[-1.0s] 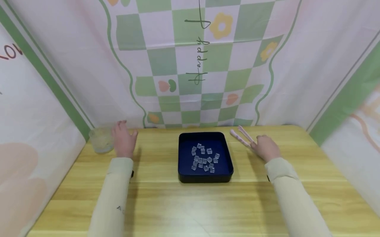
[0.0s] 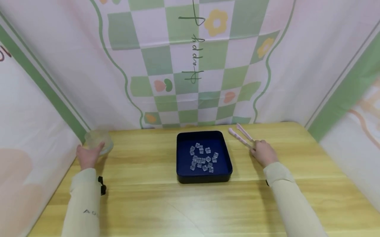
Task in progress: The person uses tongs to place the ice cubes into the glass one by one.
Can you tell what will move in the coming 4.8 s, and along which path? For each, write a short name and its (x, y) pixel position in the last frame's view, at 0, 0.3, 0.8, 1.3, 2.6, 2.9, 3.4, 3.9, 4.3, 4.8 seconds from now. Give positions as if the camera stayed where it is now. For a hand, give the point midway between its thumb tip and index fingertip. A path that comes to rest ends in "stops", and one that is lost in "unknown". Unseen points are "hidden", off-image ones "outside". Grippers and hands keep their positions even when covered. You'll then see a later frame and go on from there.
clear glass: (99, 142) (99, 141) (99, 141) (100, 142) (106, 143) (110, 144) (117, 144) (124, 145) (130, 145) (138, 147)
pink tongs: (243, 137) (243, 137) (248, 136) (250, 136) (243, 134) (241, 134) (241, 133) (239, 137) (232, 138) (224, 141)
left hand: (99, 143) (99, 142) (100, 140) (103, 139) (112, 139) (116, 140) (122, 140) (129, 141) (135, 142) (143, 143)
right hand: (260, 150) (260, 147) (267, 148) (268, 145) (258, 139) (255, 140) (256, 139) (251, 140) (243, 140) (235, 142)

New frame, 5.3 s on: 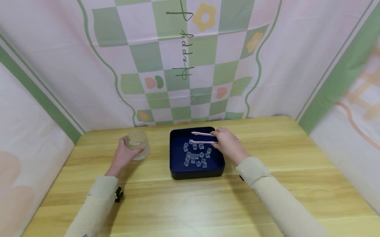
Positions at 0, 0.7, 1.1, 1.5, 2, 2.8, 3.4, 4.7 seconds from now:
clear glass: (137, 145) (142, 147) (143, 148) (144, 151) (146, 152) stops
pink tongs: (209, 138) (204, 140) (204, 141) (204, 142) (205, 141) (179, 136) (164, 143) (197, 131)
clear ice cube: (191, 142) (191, 142) (191, 142) (191, 142) (191, 140) (164, 135) (149, 143) hidden
left hand: (142, 142) (147, 143) (147, 145) (148, 147) (151, 147) stops
right hand: (219, 139) (214, 141) (215, 143) (215, 144) (217, 142) (191, 137) (176, 144) (208, 132)

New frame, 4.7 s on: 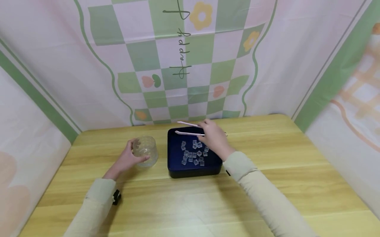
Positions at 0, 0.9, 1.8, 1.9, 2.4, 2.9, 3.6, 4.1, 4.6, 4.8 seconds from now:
pink tongs: (194, 130) (212, 140) (210, 144) (210, 144) (209, 142) (206, 137) (177, 136) (159, 142) (161, 143) (165, 142)
clear ice cube: (200, 145) (200, 145) (198, 145) (197, 145) (196, 142) (191, 136) (162, 135) (144, 142) hidden hidden
right hand: (205, 130) (223, 141) (223, 145) (223, 145) (222, 143) (217, 137) (190, 137) (172, 143) (174, 144) (177, 142)

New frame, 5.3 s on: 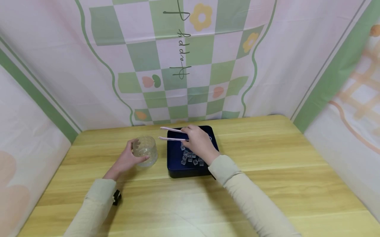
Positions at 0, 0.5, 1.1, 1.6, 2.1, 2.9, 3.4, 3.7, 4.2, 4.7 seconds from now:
pink tongs: (178, 135) (196, 134) (208, 138) (207, 141) (205, 142) (205, 142) (200, 137) (191, 137) (169, 142) (163, 147)
clear ice cube: (194, 142) (194, 142) (194, 142) (194, 142) (194, 141) (194, 140) (188, 134) (178, 134) (155, 139) (150, 144)
right hand: (189, 137) (207, 135) (219, 139) (218, 143) (216, 146) (217, 145) (211, 140) (202, 139) (181, 143) (175, 148)

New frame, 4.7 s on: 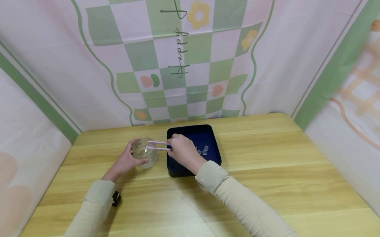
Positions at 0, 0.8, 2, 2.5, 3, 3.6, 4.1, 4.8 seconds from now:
pink tongs: (163, 146) (174, 136) (202, 142) (202, 145) (201, 146) (201, 141) (188, 135) (161, 145)
clear ice cube: (190, 145) (190, 145) (190, 145) (190, 145) (189, 145) (188, 140) (174, 133) (147, 145)
right hand: (174, 148) (185, 138) (214, 144) (213, 147) (213, 148) (212, 143) (200, 136) (174, 146)

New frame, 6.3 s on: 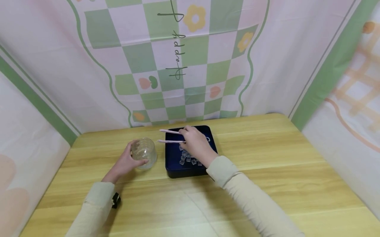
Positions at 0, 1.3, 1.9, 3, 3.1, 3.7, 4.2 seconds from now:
pink tongs: (177, 137) (194, 141) (194, 144) (193, 143) (193, 143) (187, 135) (162, 144)
clear ice cube: (181, 144) (181, 144) (181, 144) (181, 142) (181, 142) (174, 132) (147, 144)
right hand: (188, 138) (205, 144) (205, 146) (204, 145) (205, 145) (200, 136) (177, 144)

